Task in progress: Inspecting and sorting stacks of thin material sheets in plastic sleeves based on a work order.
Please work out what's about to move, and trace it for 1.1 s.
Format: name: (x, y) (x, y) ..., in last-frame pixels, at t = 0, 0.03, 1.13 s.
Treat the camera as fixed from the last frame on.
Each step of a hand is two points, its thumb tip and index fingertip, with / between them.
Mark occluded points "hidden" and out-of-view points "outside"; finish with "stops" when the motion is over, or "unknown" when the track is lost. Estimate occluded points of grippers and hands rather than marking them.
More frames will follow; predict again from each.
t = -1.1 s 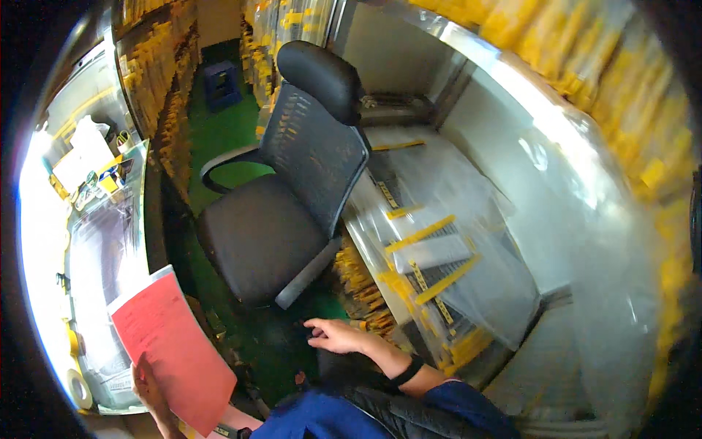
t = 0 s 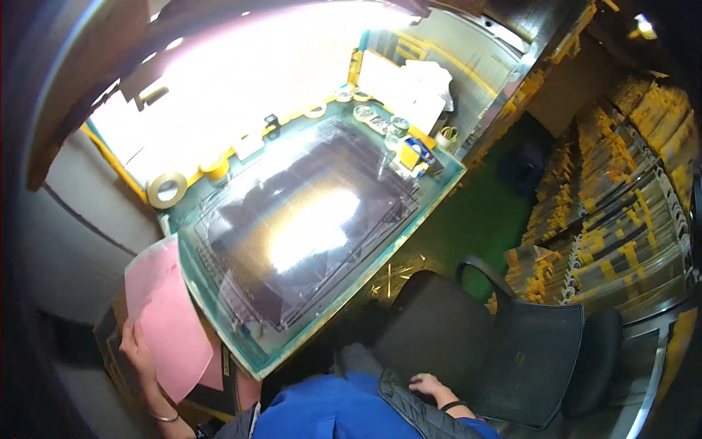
left hand: (136, 323)/(134, 314) (138, 322)/(137, 312) (439, 151)/(434, 149)
right hand: (409, 388)/(412, 380) (410, 381)/(413, 373) (484, 181)/(495, 166)

